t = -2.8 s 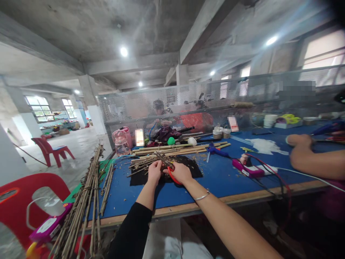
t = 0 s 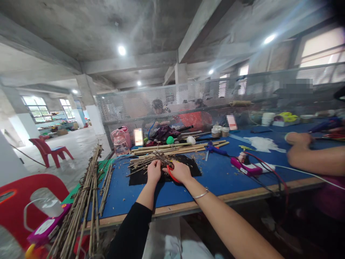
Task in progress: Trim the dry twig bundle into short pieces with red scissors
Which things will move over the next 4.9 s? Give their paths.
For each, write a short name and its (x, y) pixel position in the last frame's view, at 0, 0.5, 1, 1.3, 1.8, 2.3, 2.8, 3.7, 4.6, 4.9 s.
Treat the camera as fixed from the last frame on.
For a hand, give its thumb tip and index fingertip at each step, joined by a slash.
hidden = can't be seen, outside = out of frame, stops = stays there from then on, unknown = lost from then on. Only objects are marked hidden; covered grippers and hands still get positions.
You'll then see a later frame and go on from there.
red-handled scissors: (168, 166) (168, 166) (168, 166) (169, 166) (168, 167) (168, 167) (168, 168) (178, 162) (175, 159) (173, 162)
left hand: (160, 161)/(163, 164) (162, 161)/(164, 161) (160, 161)/(163, 163) (158, 160)/(160, 162) (159, 162)/(161, 163) (158, 161)/(161, 162) (158, 161)/(160, 162) (152, 169)/(152, 168) (163, 157)/(162, 158) (165, 160)/(164, 160)
right hand: (165, 169)/(171, 167) (164, 170)/(171, 166) (164, 170)/(171, 168) (164, 170)/(171, 166) (163, 171)/(171, 168) (164, 171)/(171, 168) (165, 171)/(173, 169) (179, 161)/(182, 160) (172, 158)/(174, 160) (170, 165)/(169, 163)

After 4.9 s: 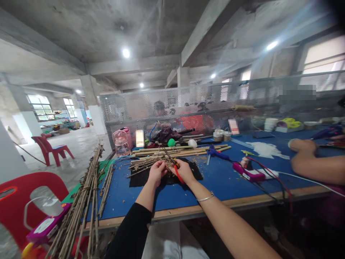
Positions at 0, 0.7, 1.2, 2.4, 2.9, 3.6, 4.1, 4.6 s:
short dry twig: (165, 165) (166, 164) (159, 166) (155, 162) (153, 164) (164, 165) (166, 167) (166, 167)
left hand: (166, 162)/(165, 162) (170, 164)/(168, 162) (158, 160)/(158, 161) (153, 160)/(156, 160) (153, 166)/(154, 162) (165, 162)/(165, 163) (168, 165)/(169, 166) (168, 166)/(170, 168)

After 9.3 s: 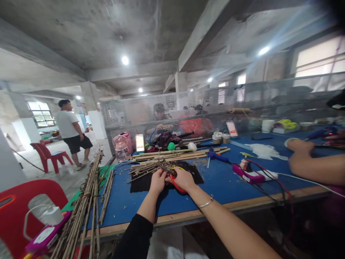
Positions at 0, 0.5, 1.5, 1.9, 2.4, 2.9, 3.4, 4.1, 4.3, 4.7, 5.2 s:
red-handled scissors: (170, 174) (171, 173) (177, 167) (175, 169) (171, 171) stops
short dry twig: hidden hidden hidden (156, 165) (164, 168) (165, 169) (166, 170) (165, 170) stops
left hand: (168, 171)/(169, 172) (167, 171)/(167, 171) (171, 180)/(171, 181) (156, 162)/(158, 164) (165, 165)/(164, 165) (167, 167)/(167, 166) (168, 168)/(168, 167) (168, 169)/(168, 167) (168, 168)/(167, 167) stops
right hand: (167, 178)/(173, 173) (167, 179)/(174, 175) (173, 167)/(178, 169) (172, 170)/(177, 170) (168, 175)/(174, 170) stops

